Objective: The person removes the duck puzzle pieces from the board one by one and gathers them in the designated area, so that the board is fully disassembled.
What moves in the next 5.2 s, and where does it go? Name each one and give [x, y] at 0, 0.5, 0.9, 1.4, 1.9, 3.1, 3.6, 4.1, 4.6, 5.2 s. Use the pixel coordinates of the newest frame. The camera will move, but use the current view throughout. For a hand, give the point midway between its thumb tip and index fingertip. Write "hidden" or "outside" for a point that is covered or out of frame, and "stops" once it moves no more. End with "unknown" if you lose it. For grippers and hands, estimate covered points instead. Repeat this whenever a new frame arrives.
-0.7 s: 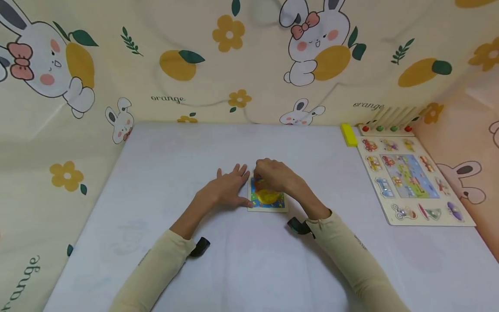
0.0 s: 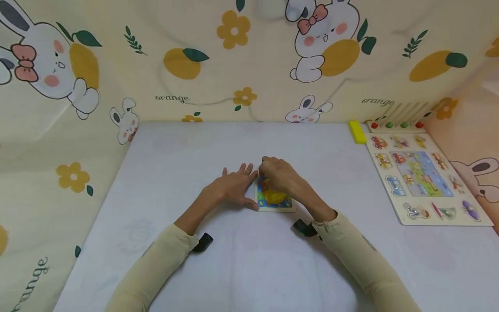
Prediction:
blue corner puzzle piece with duck beak: hidden hidden [264, 182] [300, 155] [303, 165] [303, 165] [302, 165] hidden hidden hidden
right hand: [265, 185] [266, 183] [269, 178] [306, 162] [308, 169] [310, 170] [305, 168] [294, 170] [285, 176] [277, 184]

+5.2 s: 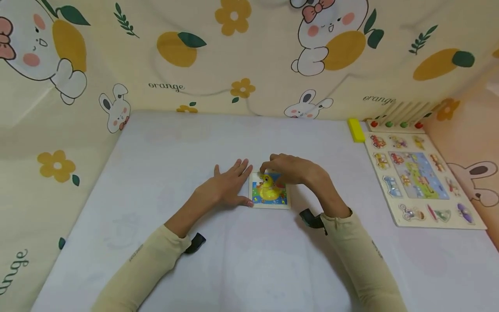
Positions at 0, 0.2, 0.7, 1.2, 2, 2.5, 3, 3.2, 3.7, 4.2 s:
duck head puzzle piece: [268, 179] [268, 179] [268, 177] [267, 174] [272, 169] [299, 151] [314, 165] stops
right hand: [273, 180] [273, 182] [274, 181] [271, 178] [274, 172] [304, 151] [318, 161] [319, 162] [320, 167] [318, 166]

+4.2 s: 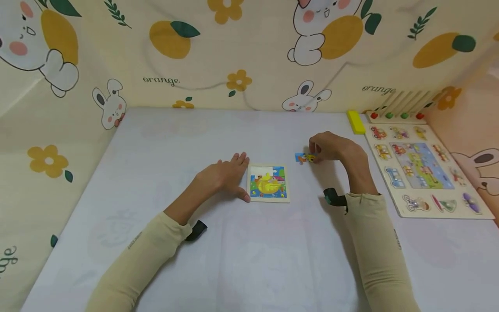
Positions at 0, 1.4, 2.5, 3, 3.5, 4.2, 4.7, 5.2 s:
blue corner puzzle piece with green patch: [278, 172] [278, 172] [278, 169] [279, 166] [280, 167] [286, 156] [331, 151] [329, 157]
right hand: [317, 159] [280, 174] [280, 175] [281, 175] [279, 172] [288, 161] [332, 158] [331, 162]

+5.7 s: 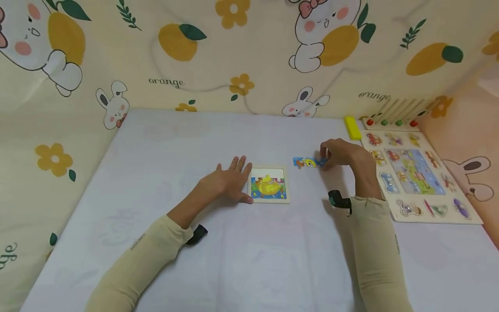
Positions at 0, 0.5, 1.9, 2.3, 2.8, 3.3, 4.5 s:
blue edge puzzle piece with duck chest: [257, 184] [257, 184] [257, 184] [256, 180] [259, 177] [298, 162] [299, 171]
right hand: [327, 164] [322, 156] [263, 182] [263, 182] [267, 177] [302, 169] [308, 173]

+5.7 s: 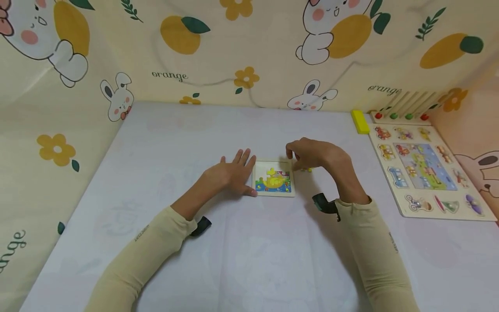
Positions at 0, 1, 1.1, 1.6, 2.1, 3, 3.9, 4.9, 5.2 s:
yellow duck body puzzle piece: [273, 177] [272, 175] [273, 174] [273, 172] [289, 162] [318, 165] stops
right hand: [295, 166] [277, 177] [277, 177] [275, 176] [295, 164] [326, 165] [328, 168] stops

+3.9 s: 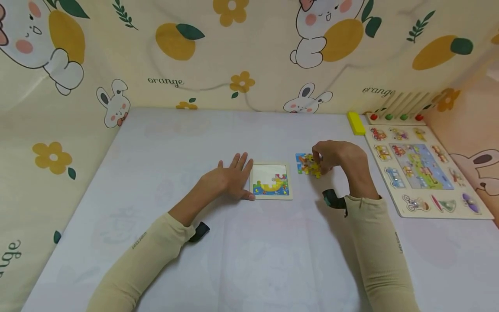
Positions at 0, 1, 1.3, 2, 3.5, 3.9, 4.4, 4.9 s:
edge puzzle piece with duck tail and pink patch: [281, 180] [281, 180] [281, 180] [281, 180] [281, 177] [281, 176] [281, 175] [290, 165]
right hand: [324, 170] [323, 171] [323, 171] [317, 166] [289, 183] [289, 183] [287, 183] [296, 173]

